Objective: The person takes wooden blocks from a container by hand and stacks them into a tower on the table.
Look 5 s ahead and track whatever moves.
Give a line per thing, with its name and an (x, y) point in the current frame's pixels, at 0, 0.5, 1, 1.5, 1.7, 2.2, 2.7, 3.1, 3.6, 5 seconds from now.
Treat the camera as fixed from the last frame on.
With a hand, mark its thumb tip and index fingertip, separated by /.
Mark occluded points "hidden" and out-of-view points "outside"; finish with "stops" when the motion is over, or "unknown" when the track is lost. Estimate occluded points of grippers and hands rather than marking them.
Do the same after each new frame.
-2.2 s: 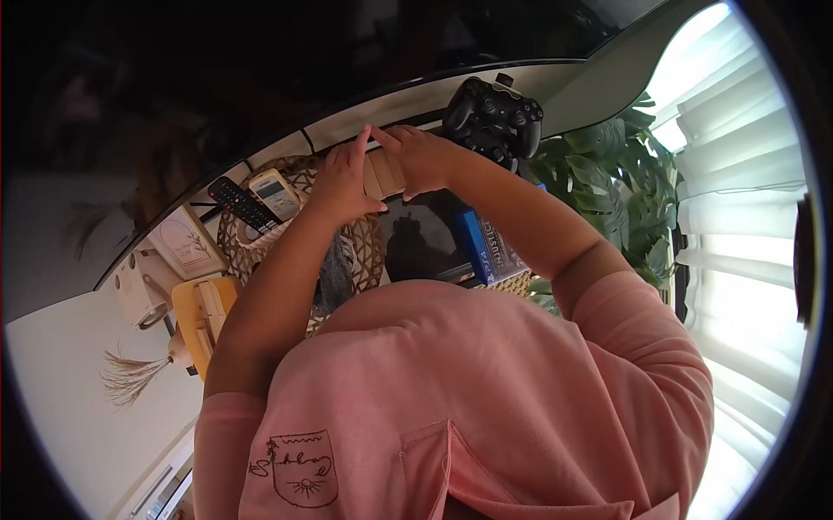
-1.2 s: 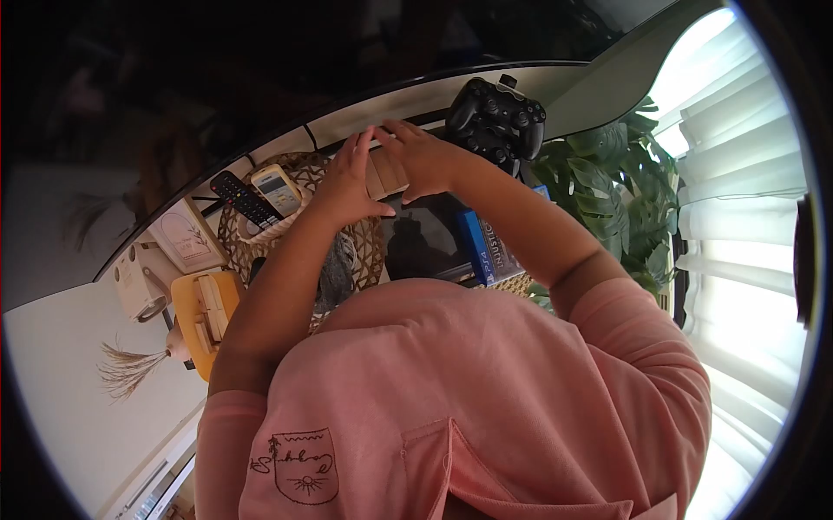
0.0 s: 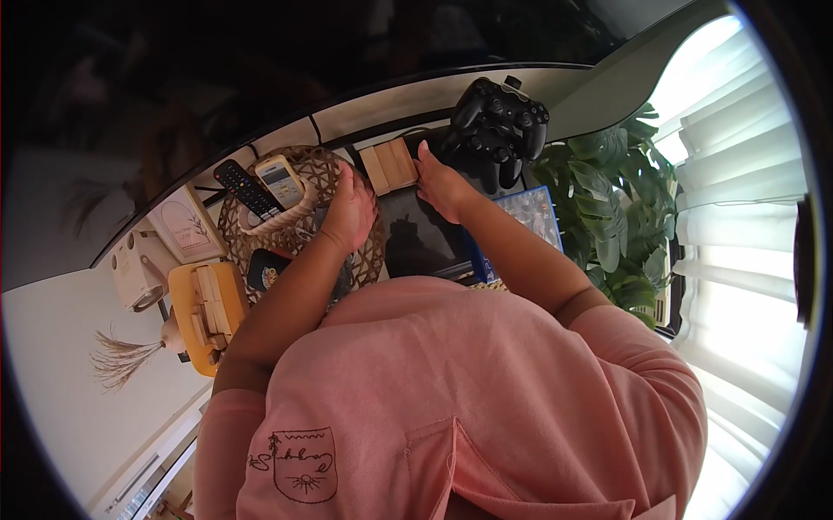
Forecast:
pair of wooden blocks: hidden hidden hidden hidden hidden (212, 298) (217, 300) (235, 292) (386, 146) (383, 160)
left hand: (339, 158)/(366, 165) (336, 158)/(361, 166) (330, 164)/(346, 167) (201, 333)/(193, 323) (209, 331)/(198, 326) (217, 330)/(195, 314) (219, 330)/(195, 311) (228, 327)/(197, 300) (222, 316)/(201, 299) (288, 282)/(272, 242)
right hand: (422, 142)/(407, 162) (427, 137)/(414, 158) (428, 146)/(417, 156) (356, 234)/(364, 212) (245, 313)/(245, 286) (231, 315)/(216, 311) (236, 313)/(232, 313) (245, 304)/(238, 283) (394, 150)/(393, 134) (283, 282)/(278, 261)

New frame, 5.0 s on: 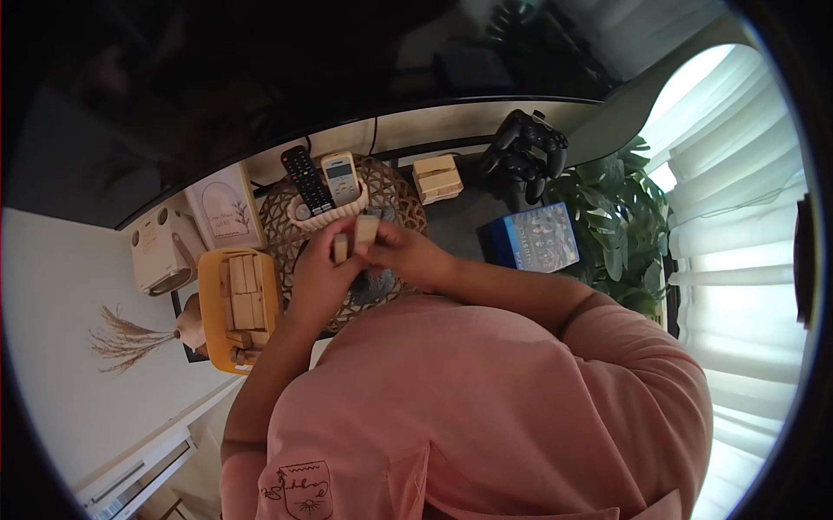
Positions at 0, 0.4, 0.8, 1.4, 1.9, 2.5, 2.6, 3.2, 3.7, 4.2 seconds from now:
wooden block: (366, 231) (481, 176) (457, 192) (438, 190) (440, 189) stops
wooden block: (340, 248) hidden hidden hidden hidden hidden hidden hidden hidden (399, 190)
left hand: (359, 259)/(347, 220) (419, 207)/(399, 161) (425, 193)/(415, 153) (414, 195)/(402, 150) (439, 208)/(403, 162) (437, 199)/(408, 162) (438, 199)/(408, 163) (441, 197)/(407, 164) (416, 209)/(398, 165) (403, 192)/(383, 168)
right hand: (360, 255)/(349, 240) (480, 176)/(472, 169) (473, 199)/(471, 182) (459, 195)/(461, 185) (473, 194)/(464, 152) (470, 188)/(463, 153) (469, 186)/(462, 152) (468, 184)/(461, 152) (476, 186)/(468, 145) (464, 188)/(447, 133)

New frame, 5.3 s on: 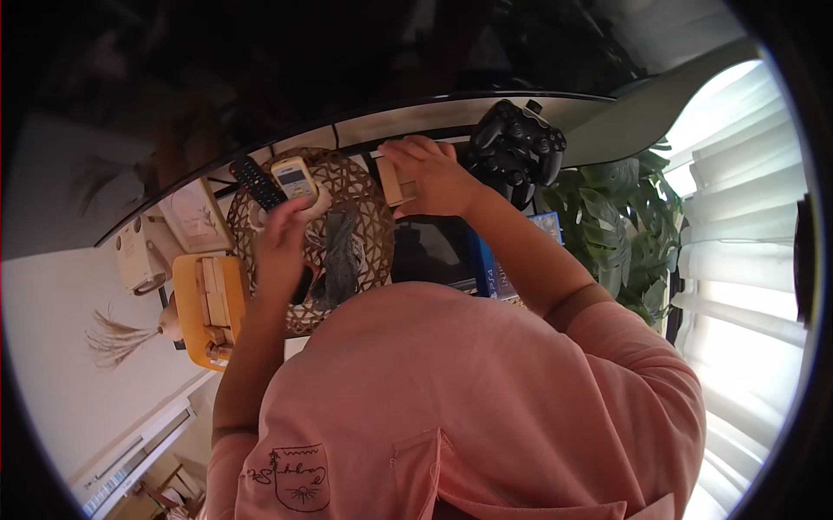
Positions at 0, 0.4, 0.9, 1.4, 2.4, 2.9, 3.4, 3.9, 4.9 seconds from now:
pair of wooden blocks: hidden hidden hidden hidden (232, 343) (298, 297) (412, 174) (412, 175) (409, 185)
wooden block: hidden hidden hidden hidden (229, 329) (283, 255) (340, 190) (366, 177) (393, 153)
left hand: (301, 220)/(301, 200) (203, 296)/(192, 290) (230, 280)/(202, 265) (222, 290)/(193, 266) (208, 323)/(247, 308) (270, 286)/(318, 276) (360, 196)/(357, 190) (385, 181)/(379, 179) (287, 212)/(275, 189)
right hand: (405, 210)/(385, 151) (384, 247)/(363, 190) (290, 329)/(257, 288) (280, 350)/(254, 308) (247, 373)/(212, 302) (307, 334)/(294, 253) (421, 203)/(410, 147) (421, 204)/(406, 148) (407, 171)/(404, 157)

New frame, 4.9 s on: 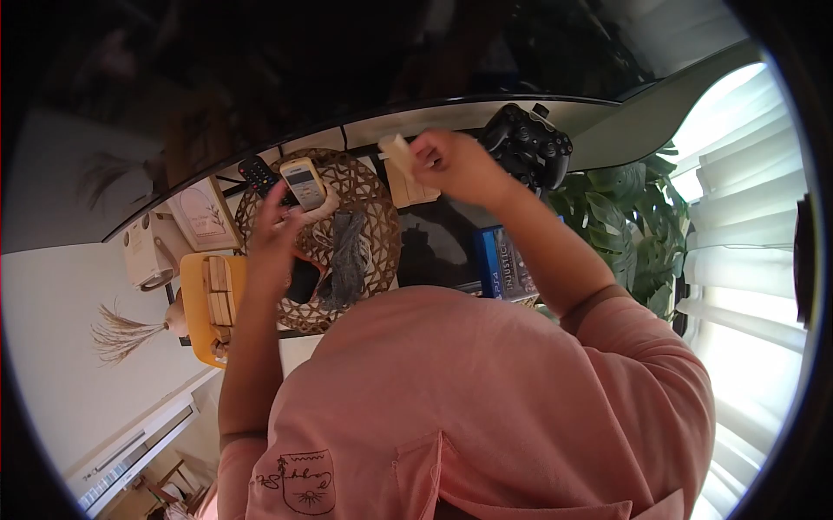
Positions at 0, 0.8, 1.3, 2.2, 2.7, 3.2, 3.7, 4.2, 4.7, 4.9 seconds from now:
pair of wooden blocks: hidden hidden hidden hidden (195, 298) (243, 321) (403, 196) (406, 188) (412, 184) (414, 184)
wooden block: hidden hidden hidden hidden (189, 293) (237, 293) (305, 290) (318, 270) (342, 190) (354, 183)
left hand: (295, 212)/(284, 189) (225, 279)/(203, 273) (221, 282)/(201, 276) (224, 284)/(195, 275) (203, 315)/(179, 291) (246, 355)/(257, 306) (314, 319)/(303, 279) (328, 291)/(314, 262) (367, 209)/(361, 180) (373, 204)/(364, 168)
right hand: (414, 174)/(411, 159) (417, 169)/(423, 160) (399, 194)/(390, 172) (297, 326)/(290, 312) (238, 328)/(228, 298) (236, 341)/(238, 306) (413, 218)/(396, 169) (421, 206)/(401, 151) (435, 205)/(415, 145) (438, 202)/(416, 146)

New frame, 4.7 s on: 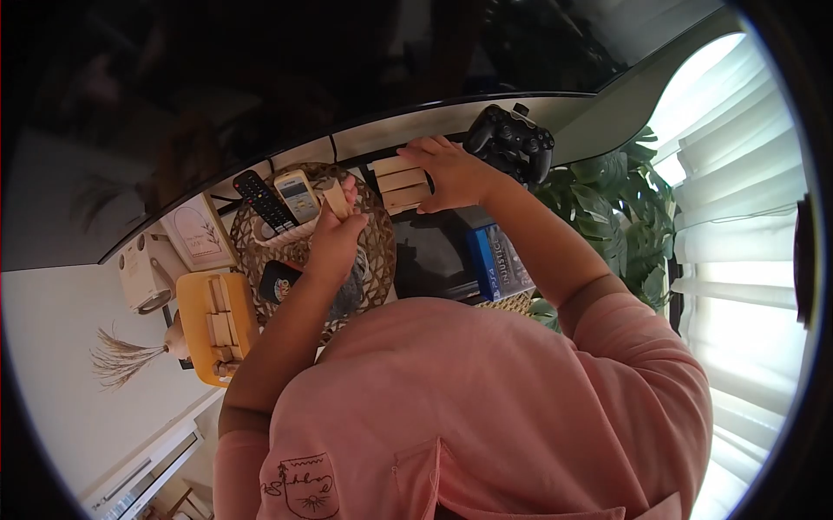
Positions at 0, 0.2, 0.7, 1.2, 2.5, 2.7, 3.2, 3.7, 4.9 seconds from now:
wooden block: (336, 199) (347, 192) (347, 193) (363, 214) (387, 180) stops
pair of wooden blocks: hidden hidden hidden hidden hidden hidden (224, 328) (193, 352) (420, 173)
wooden block: hidden hidden hidden hidden hidden hidden hidden (189, 349) (346, 189)
left hand: (362, 215)/(355, 187) (368, 209)/(356, 176) (368, 211)/(351, 170) (368, 239)/(373, 202) (231, 337)/(207, 318) (236, 336)/(204, 317) (236, 338)/(196, 316) (176, 356)/(201, 324) (374, 196)/(365, 188)
right hand: (427, 207)/(404, 150) (429, 204)/(405, 151) (416, 204)/(398, 144) (388, 243)/(352, 183) (304, 313)/(263, 271) (270, 339)/(232, 304) (239, 351)/(212, 320) (211, 385)/(173, 326) (427, 202)/(416, 142)

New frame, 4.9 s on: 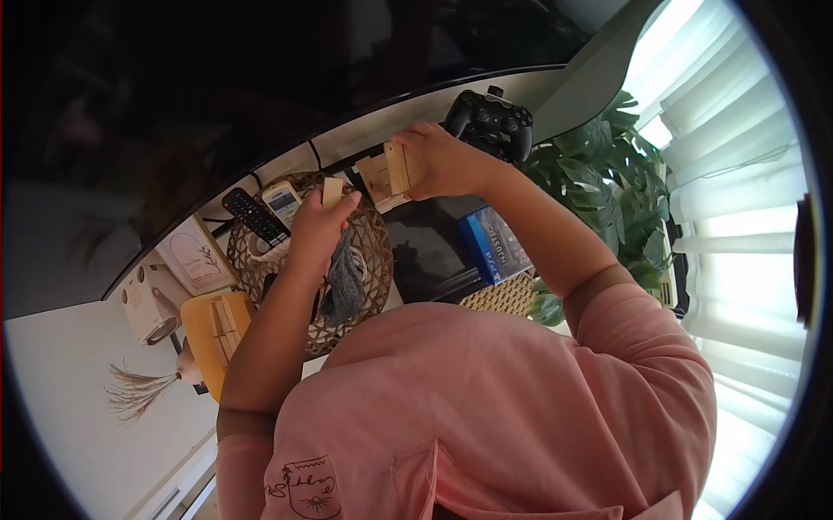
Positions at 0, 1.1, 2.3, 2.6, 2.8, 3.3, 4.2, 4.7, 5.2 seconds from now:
wooden block: (332, 192) (350, 181) (384, 155) (380, 155) stops
pair of wooden blocks: hidden hidden hidden hidden hidden hidden (217, 310) (215, 345) (274, 296)
left hand: (359, 195)/(350, 189) (379, 183)/(354, 169) (309, 234)/(280, 193) (221, 301)/(207, 286) (208, 337)/(197, 327) (234, 319)/(213, 312) (235, 325)/(220, 323) (227, 366)/(220, 337) (283, 323)/(288, 297)
right hand: (412, 194)/(394, 137) (409, 199)/(377, 131) (399, 166)/(388, 146) (392, 165)/(383, 142) (392, 168)/(380, 140) (319, 266)/(295, 231) (279, 371)/(264, 343) (227, 363)/(224, 324) (281, 313)/(283, 281)

